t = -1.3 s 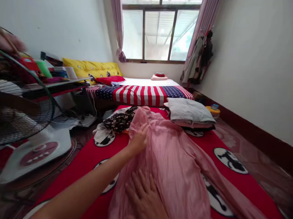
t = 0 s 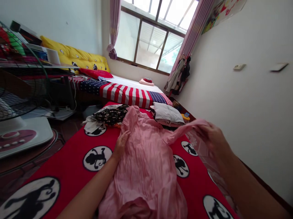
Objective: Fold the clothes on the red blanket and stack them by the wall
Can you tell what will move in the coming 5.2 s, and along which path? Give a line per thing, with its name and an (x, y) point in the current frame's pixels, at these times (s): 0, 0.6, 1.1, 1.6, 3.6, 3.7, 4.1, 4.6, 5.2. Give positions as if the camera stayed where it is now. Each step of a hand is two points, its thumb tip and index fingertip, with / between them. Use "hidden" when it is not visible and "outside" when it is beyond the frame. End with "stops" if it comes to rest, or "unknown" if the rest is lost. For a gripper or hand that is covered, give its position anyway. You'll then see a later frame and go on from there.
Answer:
pink long-sleeved shirt: (146, 159) (137, 161) (139, 160) (137, 156) (133, 150) (133, 150) (136, 151) (137, 152) (136, 161)
left hand: (127, 135)/(129, 131) (116, 137)/(116, 136) (126, 110)/(128, 111) (118, 89)/(120, 92) (129, 135)/(132, 132) (127, 133)/(131, 128) (139, 147)/(143, 142) (137, 165)/(139, 145) (125, 166)/(140, 167)
right hand: (197, 128)/(198, 125) (177, 186)/(180, 177) (171, 194)/(171, 183) (154, 192)/(154, 174) (137, 147)/(140, 149) (138, 147)/(140, 150) (139, 156)/(144, 161) (138, 135)/(140, 134) (156, 160)/(150, 152)

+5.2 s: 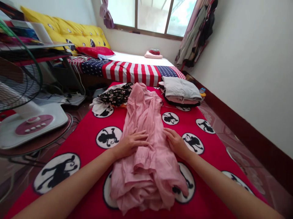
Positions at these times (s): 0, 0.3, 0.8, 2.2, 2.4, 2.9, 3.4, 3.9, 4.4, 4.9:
pink long-sleeved shirt: (146, 140) (147, 142) (143, 133) (144, 132) (145, 133) (146, 133) stops
left hand: (136, 144)/(150, 145) (130, 155)/(144, 158) (117, 159)/(141, 158) (132, 125)/(138, 130) (130, 137)/(133, 130) (123, 153)/(119, 140) (124, 154)/(122, 145) (120, 153)/(117, 143) (156, 160)/(160, 146) (151, 135)/(151, 124)
right hand: (167, 138)/(161, 131) (172, 162)/(162, 150) (152, 147)/(143, 140) unknown

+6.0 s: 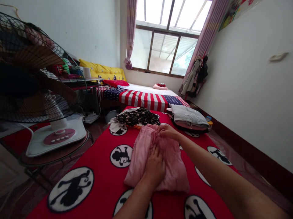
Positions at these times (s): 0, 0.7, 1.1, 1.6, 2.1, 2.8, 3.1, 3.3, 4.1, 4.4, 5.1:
left hand: (163, 160)/(163, 148) (163, 159)/(163, 148) (163, 160)/(164, 149) (162, 159)/(162, 151) (157, 154)/(162, 149) (157, 154)/(161, 149) (160, 148)/(164, 142) (156, 142)/(158, 136) (161, 147)/(158, 136) stops

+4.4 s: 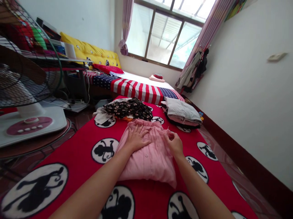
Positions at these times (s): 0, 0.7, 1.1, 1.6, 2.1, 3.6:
pink long-sleeved shirt: (146, 150) (147, 151) (146, 150) (144, 151) (143, 155) (151, 161)
left hand: (151, 142)/(149, 130) (150, 143)/(149, 130) (151, 142)/(149, 130) (143, 125)/(142, 118) (141, 131)/(139, 129) (134, 174)/(138, 170)
right hand: (165, 134)/(168, 135) (166, 132)/(166, 132) (151, 136)/(149, 129) (155, 130)/(161, 125) (156, 135)/(157, 132) (172, 184)/(167, 172)

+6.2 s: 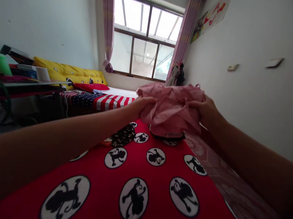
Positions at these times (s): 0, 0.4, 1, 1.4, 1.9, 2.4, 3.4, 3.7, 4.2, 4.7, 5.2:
pink long-sleeved shirt: (171, 109) (164, 120) (166, 121) stops
black floral garment: (123, 136) (123, 136) (123, 136) (123, 136) (123, 136) (109, 135) (111, 201) (112, 188) (109, 189) (108, 185) (104, 179)
left hand: (159, 100)/(160, 100) (160, 120)/(157, 117) (131, 169)/(134, 163) (114, 176)/(116, 170) (109, 181)/(113, 175) (91, 145)/(95, 133) (124, 201)/(130, 182) (117, 195)/(120, 177) (117, 196)/(120, 179) (119, 197)/(120, 179) (112, 183)/(117, 178)
right hand: (187, 101)/(189, 92) (173, 117)/(175, 117) (155, 170)/(155, 163) (154, 171)/(153, 164) (152, 178)/(156, 167) (152, 177)/(156, 167) (153, 178)/(157, 168) (154, 177)/(156, 168) (153, 177)/(157, 168) (154, 177)/(158, 167) (125, 186)/(137, 167)

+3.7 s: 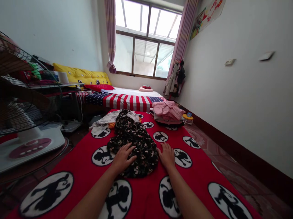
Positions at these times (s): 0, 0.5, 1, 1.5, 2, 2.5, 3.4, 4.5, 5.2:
black floral garment: (134, 146) (136, 146) (140, 144) (136, 143) (138, 149) (154, 147) (157, 148) hidden (170, 156)
left hand: (135, 156)/(136, 148) (136, 157)/(136, 148) (137, 157)/(136, 148) (132, 148)/(134, 146) (118, 144)/(121, 140) (120, 145)/(123, 142) (120, 146)/(124, 143) (118, 146)/(120, 140) (126, 150)/(128, 142)
right hand: (159, 148)/(161, 144) (159, 149)/(162, 144) (160, 149)/(162, 144) (140, 151)/(147, 142) (135, 168)/(133, 160) (162, 158)/(163, 150) (142, 169)/(142, 162) unknown

